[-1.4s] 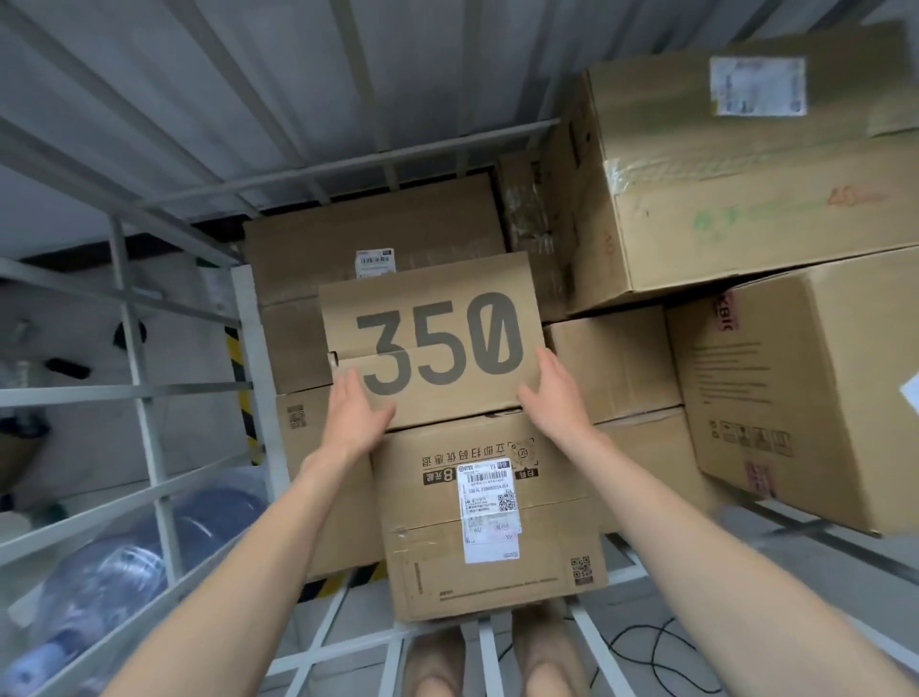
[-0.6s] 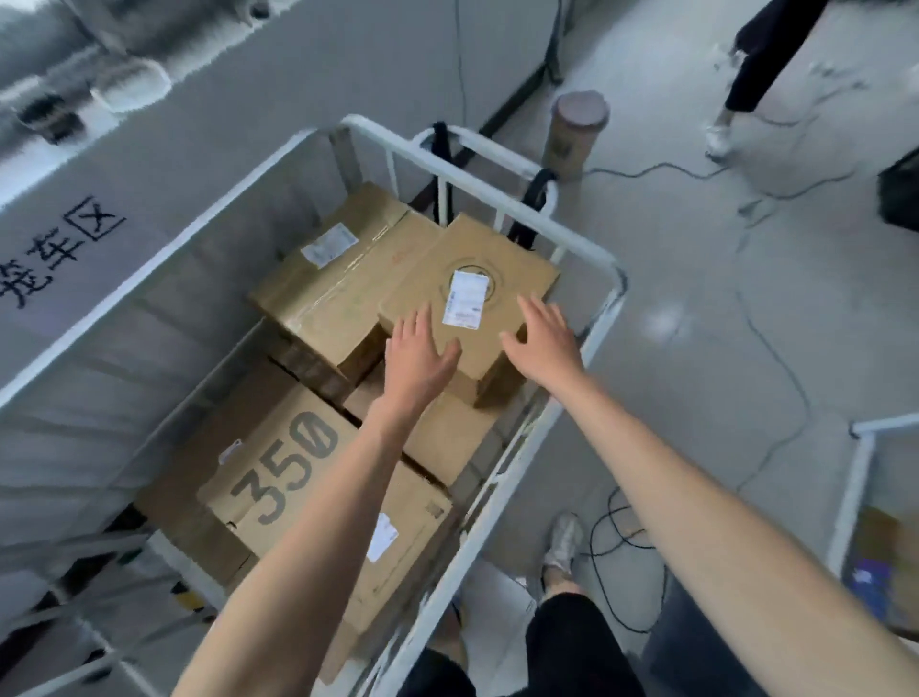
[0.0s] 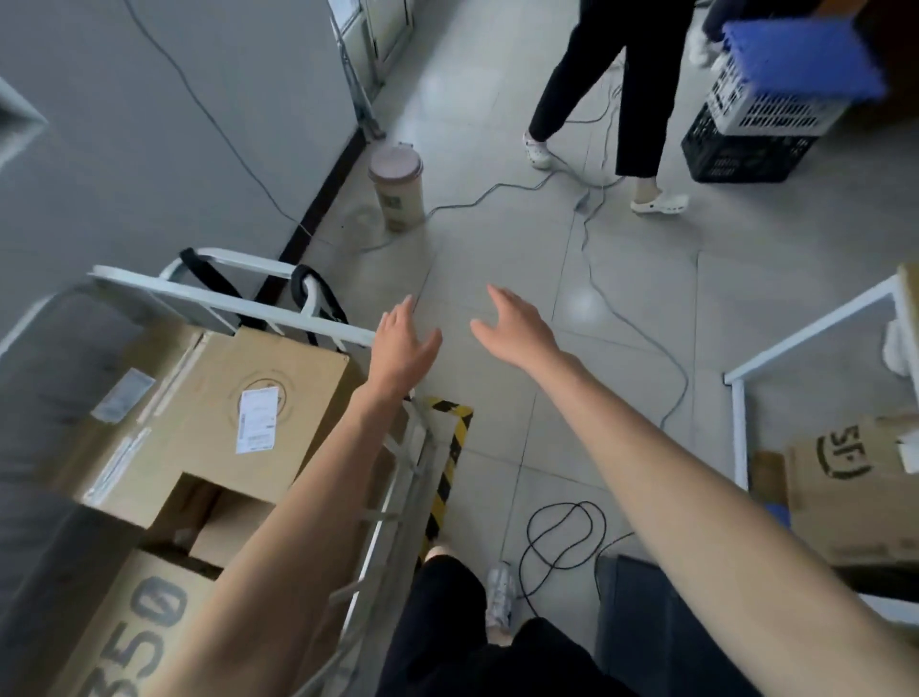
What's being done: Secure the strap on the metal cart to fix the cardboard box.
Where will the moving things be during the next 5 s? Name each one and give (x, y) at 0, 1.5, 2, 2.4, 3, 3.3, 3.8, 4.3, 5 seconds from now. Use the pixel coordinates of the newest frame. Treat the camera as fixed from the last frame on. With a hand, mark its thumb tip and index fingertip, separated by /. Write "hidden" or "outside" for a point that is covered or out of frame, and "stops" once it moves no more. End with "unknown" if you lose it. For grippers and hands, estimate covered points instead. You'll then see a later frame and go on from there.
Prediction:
black elastic strap with hooks: (210, 276) (210, 276) (210, 276) (210, 276) (182, 258) (157, 247) (191, 187) (249, 194) (201, 203)
left hand: (434, 328)/(406, 296) (295, 200)/(266, 220) (208, 190)/(176, 205) (197, 238)/(162, 244) (157, 221)/(123, 231) (141, 184)/(103, 198) (94, 79)/(114, 144) (202, 115)/(239, 138) (159, 117)/(139, 158)
right hand: (475, 317)/(492, 282) (300, 195)/(277, 195) (232, 186)/(208, 192) (197, 206)/(173, 217) (155, 214)/(143, 237) (135, 184)/(116, 218) (198, 89)/(172, 108) (259, 114)/(259, 121) (105, 102)/(160, 123)

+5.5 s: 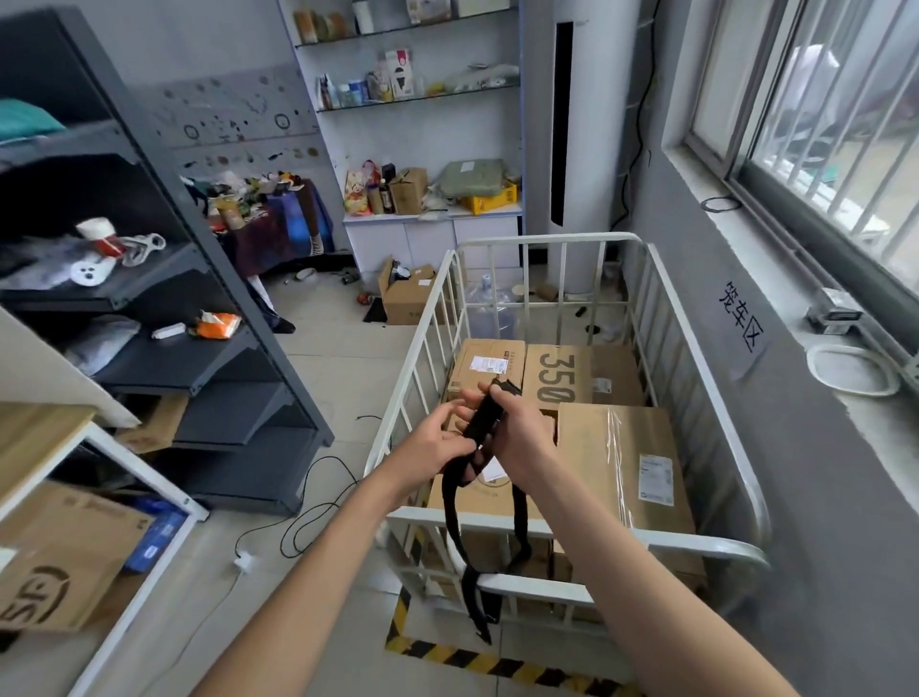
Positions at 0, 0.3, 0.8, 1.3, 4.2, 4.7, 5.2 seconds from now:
black elastic strap with hooks: (471, 446) (502, 423) (527, 396) (535, 298) (593, 462) (474, 380) (416, 336)
left hand: (476, 444)/(475, 408) (475, 384)/(498, 360) (514, 280)/(525, 273) (554, 127)/(562, 117) (583, 404)/(587, 411) (447, 313)/(455, 321) (368, 252)/(375, 256)
right hand: (488, 387)/(473, 388) (488, 353)/(475, 357) (505, 310)/(494, 328) (542, 170)/(532, 169) unknown

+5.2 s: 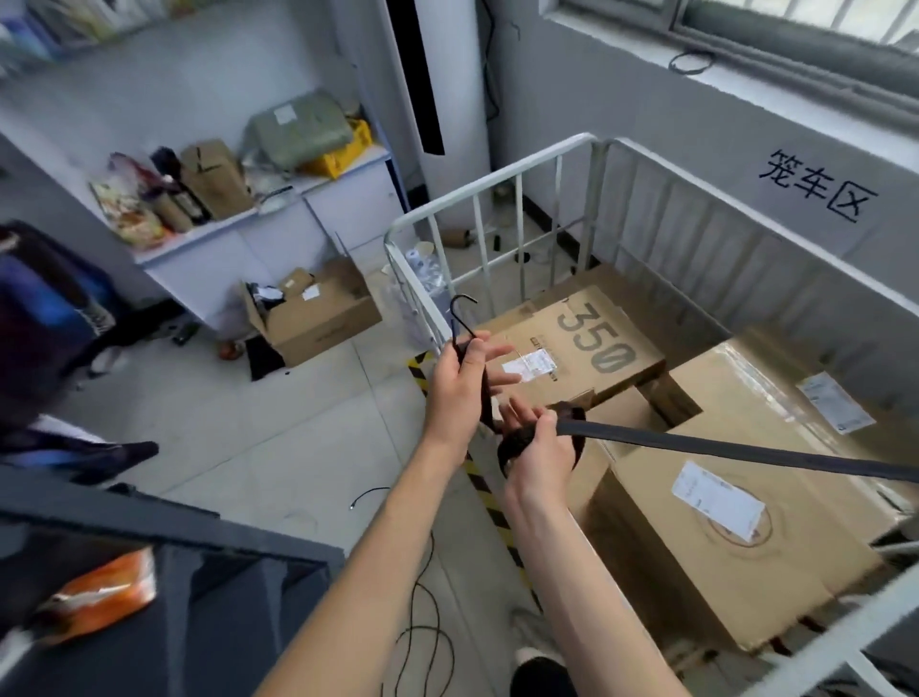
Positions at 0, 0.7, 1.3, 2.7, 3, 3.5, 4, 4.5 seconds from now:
black elastic strap with hooks: (646, 438) (427, 266) (364, 183) (459, 133) (481, 138) (534, 166) (562, 234) (556, 233)
left hand: (478, 340)/(490, 339) (241, 181)/(250, 175) (258, 106)/(265, 111) (393, 110)/(403, 118) (406, 118)/(417, 124) (440, 143)/(453, 147) (467, 205)/(482, 213) (475, 212)/(497, 214)
right hand: (537, 411)/(521, 405) (368, 252)/(355, 250) (329, 172)/(323, 173) (415, 124)/(421, 131) (430, 120)/(437, 123) (454, 144)/(464, 150) (511, 153)/(516, 154) (533, 171)/(538, 175)

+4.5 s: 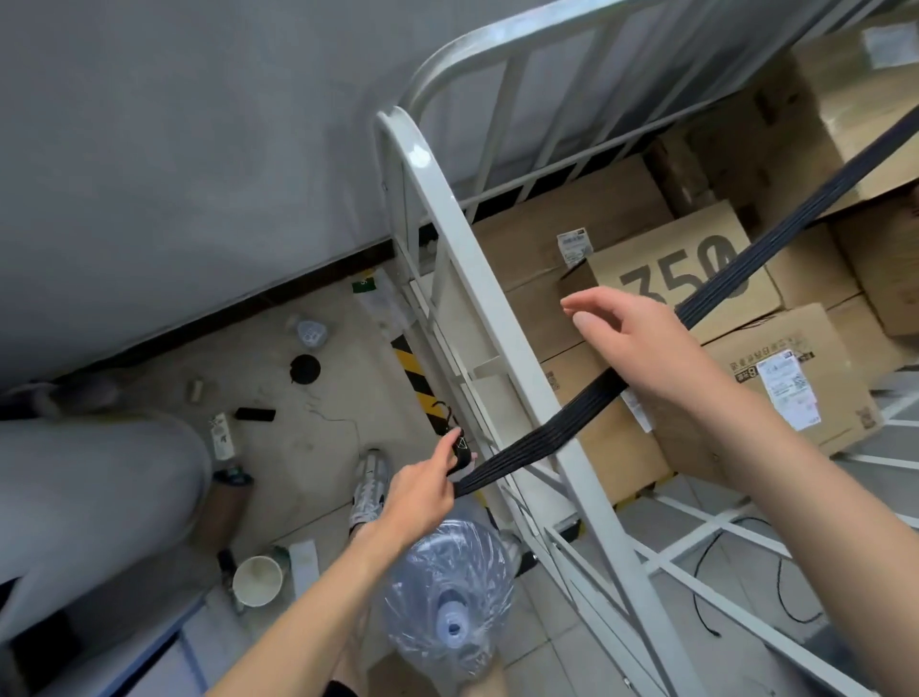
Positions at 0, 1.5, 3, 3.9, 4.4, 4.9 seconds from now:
black elastic strap with hooks: (711, 295) (757, 281) (804, 204) (833, 207) (872, 203) outside
left hand: (439, 480)/(451, 422) (447, 457)/(492, 426) (462, 432)/(437, 449) (479, 475)/(483, 479) unknown
right hand: (580, 311)/(559, 299) (529, 387)/(529, 388) (572, 282)/(563, 287) (584, 284)/(570, 270) (614, 301)/(587, 264) (654, 292)/(645, 272)

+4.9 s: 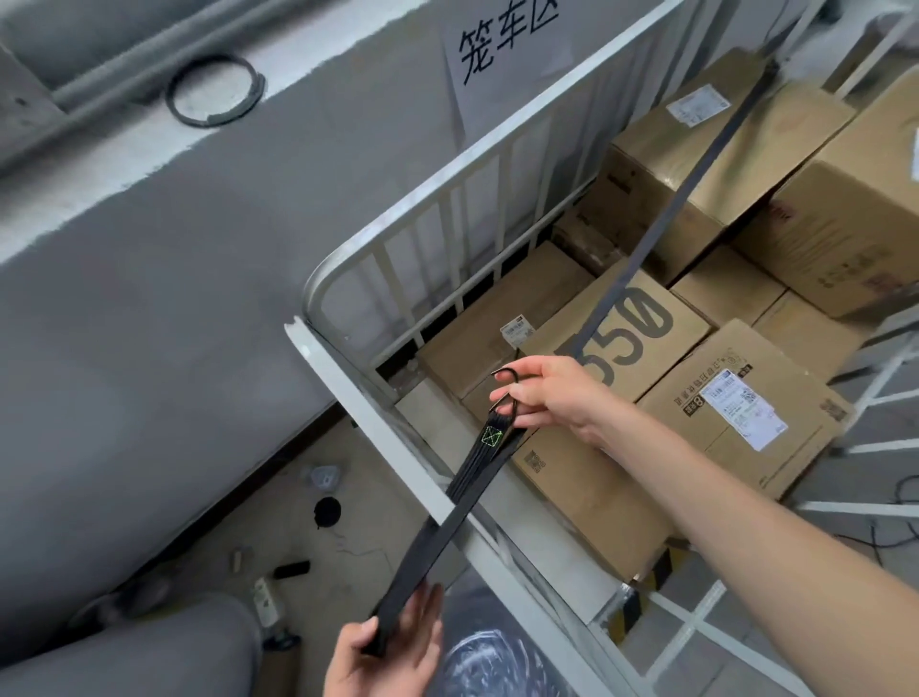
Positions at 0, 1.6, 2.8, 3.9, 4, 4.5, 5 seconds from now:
black elastic strap with hooks: (603, 309) (629, 352) (680, 260) (634, 197) stops
left hand: (350, 573)/(408, 534) (418, 360)/(422, 370) (498, 200)/(507, 204) (686, 385)/(637, 322) (788, 449)/(725, 362) outside unknown
right hand: (514, 392)/(497, 381) (532, 235)/(530, 224) (505, 199)/(501, 199) (803, 380)/(812, 330) (901, 449)/(912, 383) outside outside

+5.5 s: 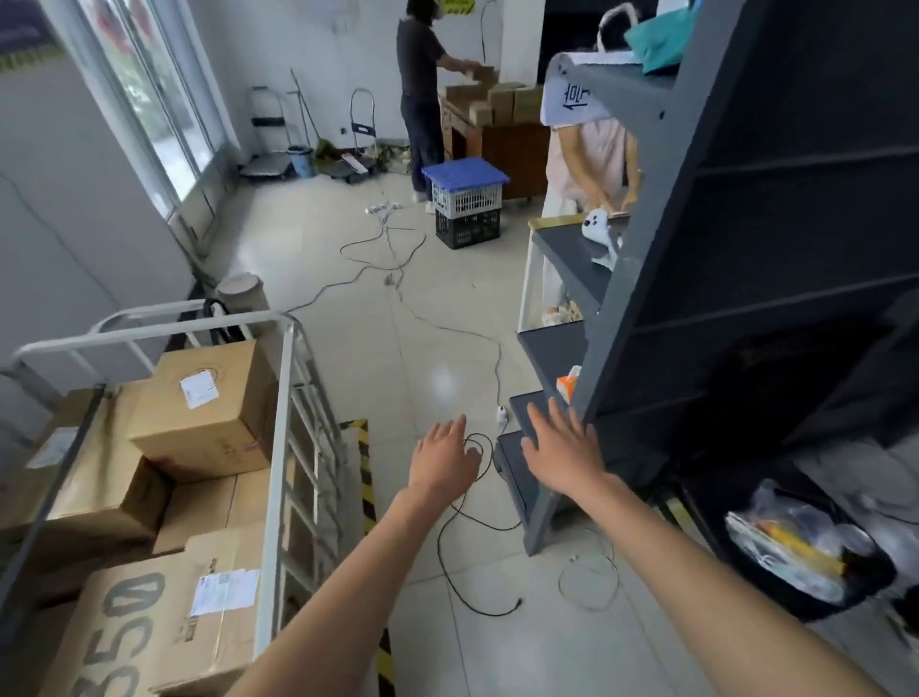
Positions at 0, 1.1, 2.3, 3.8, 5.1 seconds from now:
black elastic strap with hooks: (218, 319) (218, 319) (212, 324) (265, 254) (304, 248)
left hand: (470, 446)/(458, 411) (306, 259)/(282, 260) (208, 295)/(190, 311) (288, 238)/(282, 234) (292, 216)/(283, 230)
right hand: (527, 434)/(534, 400) (320, 251)/(322, 248) (209, 296)/(205, 295) (270, 231)/(274, 234) (301, 205)/(298, 211)

